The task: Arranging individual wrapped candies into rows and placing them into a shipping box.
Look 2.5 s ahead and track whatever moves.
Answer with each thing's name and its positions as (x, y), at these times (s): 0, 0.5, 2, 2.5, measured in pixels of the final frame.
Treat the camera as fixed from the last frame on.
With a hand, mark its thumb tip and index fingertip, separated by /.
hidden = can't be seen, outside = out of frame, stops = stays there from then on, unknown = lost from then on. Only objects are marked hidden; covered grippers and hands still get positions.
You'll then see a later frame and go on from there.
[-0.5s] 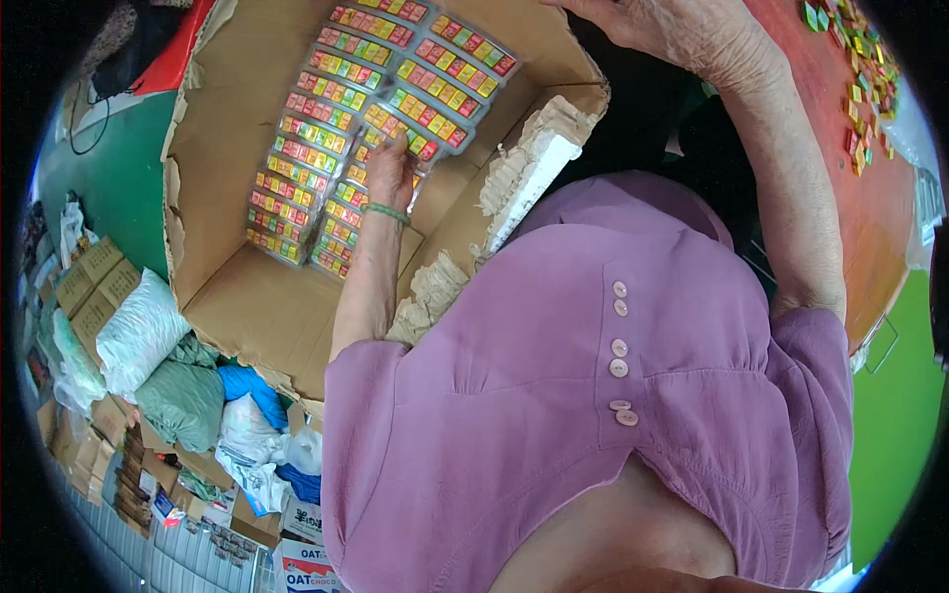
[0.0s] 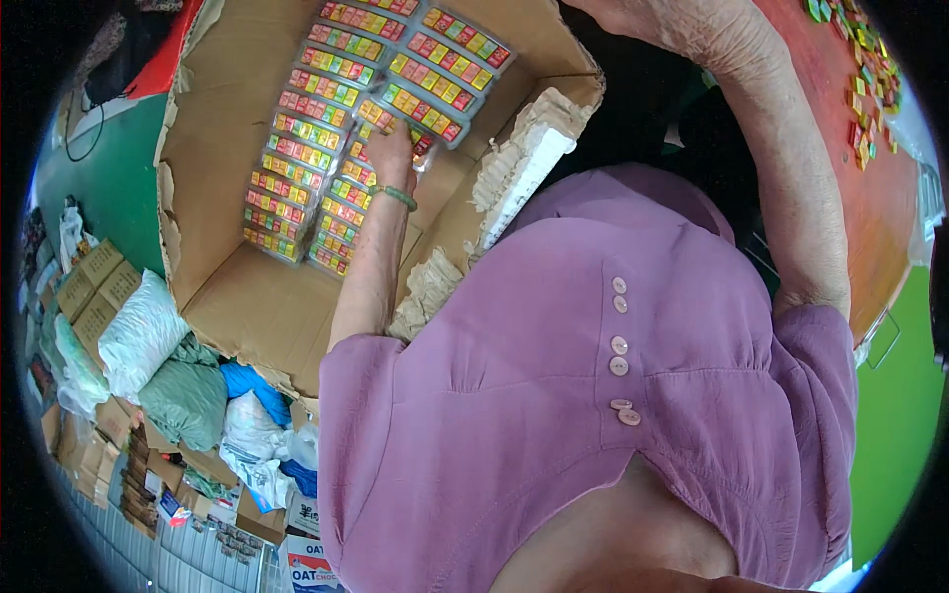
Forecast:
left hand: (401, 121)/(395, 124) (400, 136)/(392, 133) (399, 133)/(382, 126) (408, 135)/(390, 142)

